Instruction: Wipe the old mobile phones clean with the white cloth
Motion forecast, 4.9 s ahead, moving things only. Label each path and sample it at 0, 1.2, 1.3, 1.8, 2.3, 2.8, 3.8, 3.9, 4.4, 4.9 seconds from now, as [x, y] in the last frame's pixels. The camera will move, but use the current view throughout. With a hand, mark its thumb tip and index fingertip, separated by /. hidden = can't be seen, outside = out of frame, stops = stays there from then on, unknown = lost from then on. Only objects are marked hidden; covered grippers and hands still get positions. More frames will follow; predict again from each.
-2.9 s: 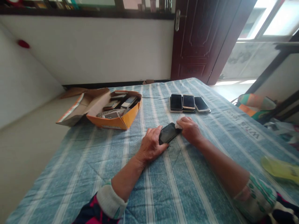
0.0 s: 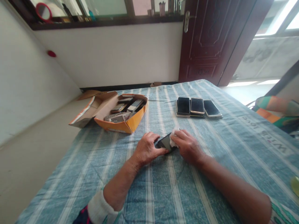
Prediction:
black mobile phone: [167, 142] [169, 141] [170, 141] [170, 141] [172, 140] [173, 140] [171, 138] [171, 139] [169, 143] [168, 143]
white cloth: [173, 138] [179, 137] [174, 140] [170, 141] [166, 146] [166, 147] [164, 135] [162, 138] [173, 134] [168, 136]
right hand: [177, 140]/[170, 141] [180, 139]/[178, 144] [174, 145]/[173, 150] [171, 147]/[169, 152] [168, 149]/[169, 156] [166, 150]/[167, 156] [163, 145]/[164, 147] [162, 146]/[163, 148] [176, 135]/[174, 139] [170, 138]/[170, 141]

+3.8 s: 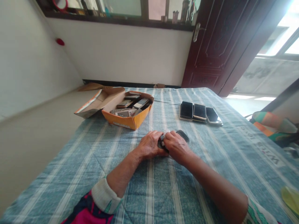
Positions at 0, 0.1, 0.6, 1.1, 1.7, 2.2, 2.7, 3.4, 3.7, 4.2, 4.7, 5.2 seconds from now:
white cloth: [166, 135] [164, 138] [175, 135] [170, 137] [167, 138] [165, 137] [174, 137] [172, 140] [182, 140] [178, 138] [188, 134] [194, 132]
right hand: [164, 144]/[165, 146] [164, 145]/[165, 147] [178, 136]/[176, 140] [172, 138]/[171, 142] [169, 141]/[168, 143] [165, 144]/[164, 147] [176, 139]/[175, 142] [171, 148]/[170, 151] [185, 143]/[182, 146] [180, 145]/[177, 149] [192, 135]/[184, 132] [190, 130]/[188, 129]

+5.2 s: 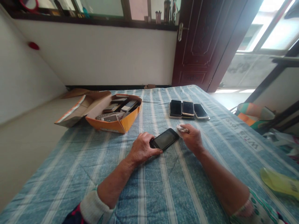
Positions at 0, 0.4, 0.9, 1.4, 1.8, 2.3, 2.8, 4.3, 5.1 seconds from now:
black mobile phone: [165, 139] [165, 139] [166, 139] [170, 144] [170, 147] [167, 142] [164, 140] [166, 140] [163, 141]
white cloth: [182, 129] [182, 130] [182, 130] [187, 128] [185, 130] [185, 129] [184, 131] [182, 132] [169, 134]
left hand: [161, 151]/[156, 142] [161, 151]/[155, 142] [158, 147]/[157, 140] [154, 146]/[163, 140] [158, 155]/[163, 143] [159, 152]/[161, 135] [159, 151]/[161, 137] [162, 150]/[164, 147] [159, 151]/[160, 134]
right hand: [179, 128]/[177, 127] [181, 128]/[180, 125] [183, 126]/[184, 119] [187, 124]/[189, 120] [184, 126]/[186, 122] [185, 125]/[186, 121] [183, 126]/[182, 124] [181, 127]/[179, 126] [175, 136]/[167, 135]

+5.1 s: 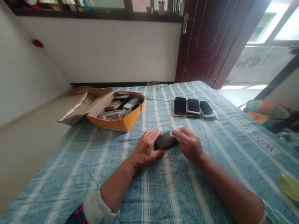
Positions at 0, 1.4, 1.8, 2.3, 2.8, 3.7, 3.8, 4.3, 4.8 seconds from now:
left hand: [163, 151]/[164, 133] [161, 151]/[161, 136] [162, 152]/[164, 136] [166, 155]/[166, 136] [170, 153]/[168, 134] [165, 151]/[165, 138] [167, 153]/[166, 138] [167, 150]/[167, 137] [166, 150]/[160, 135]
right hand: [180, 135]/[172, 134] [179, 134]/[172, 137] [168, 141]/[167, 141] [175, 133]/[171, 137] [176, 133]/[172, 133] [177, 132]/[173, 134] [177, 132]/[173, 134] [177, 132]/[173, 134] [174, 133]/[169, 137]

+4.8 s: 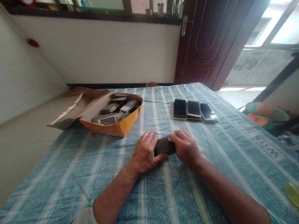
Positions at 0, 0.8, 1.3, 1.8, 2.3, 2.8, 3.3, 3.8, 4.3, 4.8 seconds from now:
white cloth: [171, 138] [172, 137] [182, 133] [185, 133] [181, 134] [167, 143] [168, 141] [162, 143] [163, 145] [163, 140]
left hand: [166, 156]/[159, 140] [166, 157]/[160, 142] [166, 157]/[160, 141] [165, 154]/[158, 141] [166, 155]/[158, 141] [166, 153]/[158, 142] [166, 155]/[158, 144] [165, 157]/[160, 146] stops
right hand: [174, 139]/[169, 142] [175, 139]/[171, 144] [184, 136]/[181, 137] [188, 136]/[183, 132] [185, 135]/[179, 134] [171, 148]/[166, 150] [171, 144]/[165, 148] [161, 151]/[162, 155] [166, 153]/[165, 161] [162, 150]/[162, 155]

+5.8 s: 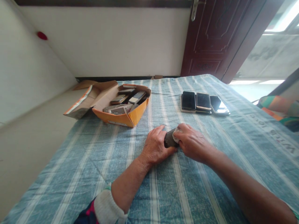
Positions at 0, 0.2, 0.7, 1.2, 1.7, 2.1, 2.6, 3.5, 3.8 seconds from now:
right hand: [181, 139]/[179, 143] [181, 139]/[179, 144] [174, 138]/[173, 142] [177, 143]/[176, 149] [184, 147]/[182, 154] [178, 138]/[176, 143] [180, 146]/[178, 151] [176, 142]/[175, 146] [180, 146]/[178, 151]

